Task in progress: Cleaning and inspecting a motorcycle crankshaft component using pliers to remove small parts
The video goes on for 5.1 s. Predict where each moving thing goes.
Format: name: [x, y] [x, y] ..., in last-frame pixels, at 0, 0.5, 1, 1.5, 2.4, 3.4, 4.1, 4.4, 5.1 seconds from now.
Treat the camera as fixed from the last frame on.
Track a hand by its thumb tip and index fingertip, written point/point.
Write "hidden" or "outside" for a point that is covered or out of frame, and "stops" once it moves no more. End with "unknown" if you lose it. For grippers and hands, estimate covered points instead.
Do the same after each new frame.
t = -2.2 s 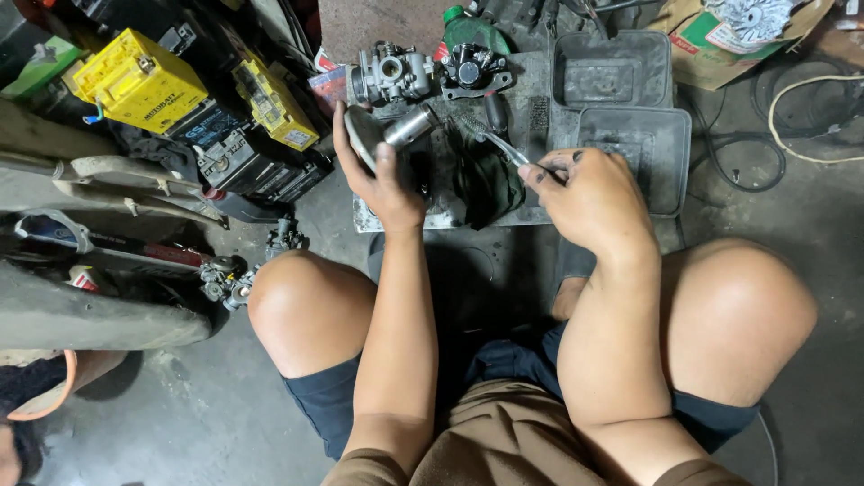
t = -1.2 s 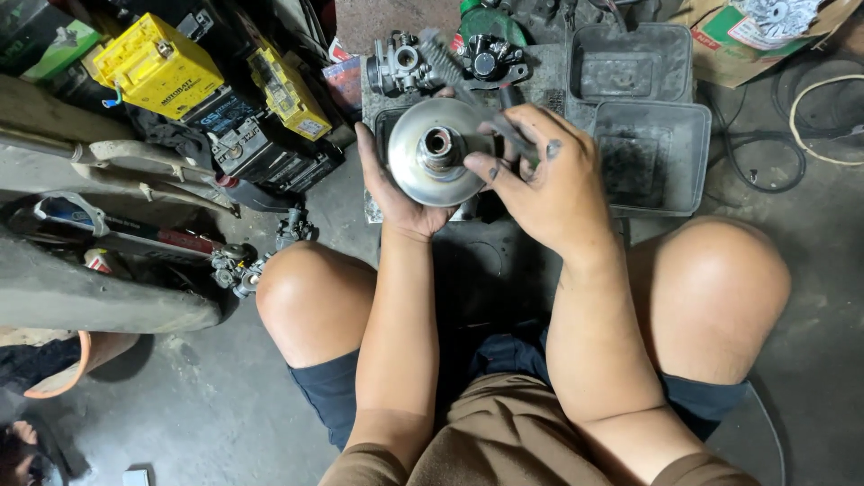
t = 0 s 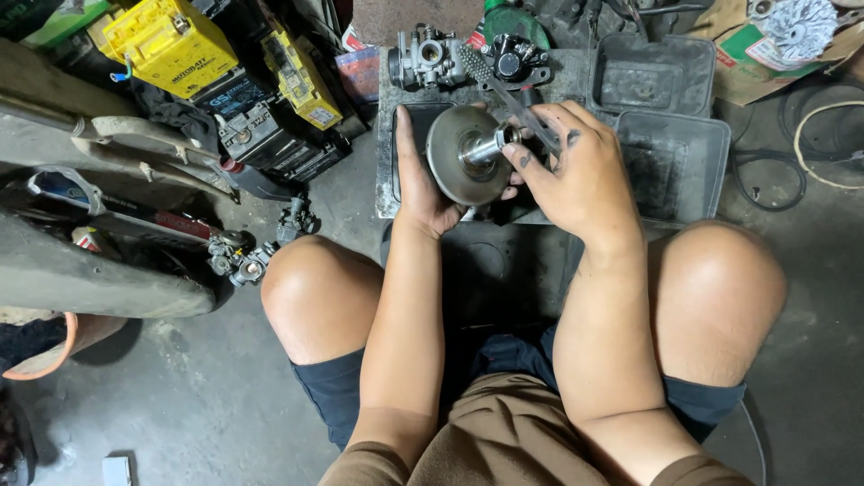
metal pulley disc with shaft: [471, 154] [471, 144] [477, 155] [485, 147] [413, 130] [385, 130] [424, 135] [429, 136] [417, 135]
grimy gray toothbrush: [510, 101] [510, 92] [510, 87] [532, 78] [509, 125] hidden [481, 109] [486, 113] [503, 116]
left hand: [394, 108]/[484, 104] [396, 107]/[480, 100] [401, 107]/[479, 98] [414, 129]/[497, 116] [344, 125]/[424, 106] [320, 117]/[373, 103] [370, 95]/[441, 114] [374, 100]/[445, 114] [356, 103]/[430, 111]
right hand: [516, 152]/[521, 127] [517, 138]/[529, 113] [513, 129]/[535, 111] [519, 117]/[544, 116] [519, 140]/[519, 135] [510, 125]/[501, 119] [508, 112]/[498, 106] [516, 115]/[506, 106] [538, 116]/[529, 111]

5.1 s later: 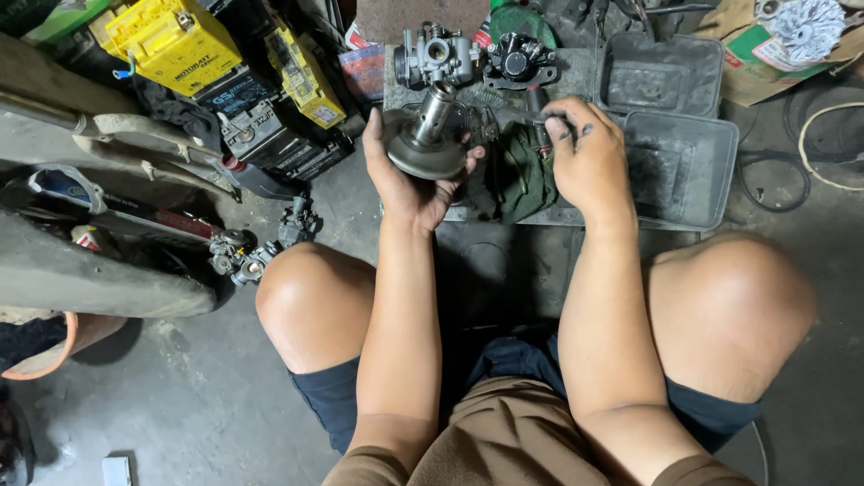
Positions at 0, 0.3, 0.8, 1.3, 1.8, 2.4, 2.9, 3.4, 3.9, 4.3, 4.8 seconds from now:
metal pulley disc with shaft: [425, 138] [436, 138] [432, 139] [438, 140] [442, 140] [443, 141] [447, 141] [446, 139] [435, 141] [442, 141] [450, 142]
left hand: [364, 104]/[439, 113] [379, 107]/[449, 120] [370, 110]/[445, 115] [392, 121]/[447, 91] [393, 120]/[456, 94] [381, 113]/[454, 109] [397, 113]/[452, 100] [386, 108]/[457, 105] [380, 117]/[434, 100] [398, 122]/[454, 95] [400, 118]/[476, 109]
right hand: [549, 120]/[540, 115] [536, 122]/[527, 116] [548, 115]/[537, 110] [538, 126]/[528, 115] [540, 130]/[530, 112] [538, 126]/[525, 124] [524, 127]/[514, 118] [530, 127]/[517, 123] [522, 135]/[508, 132] [543, 134]/[533, 118] [542, 132]/[533, 114]

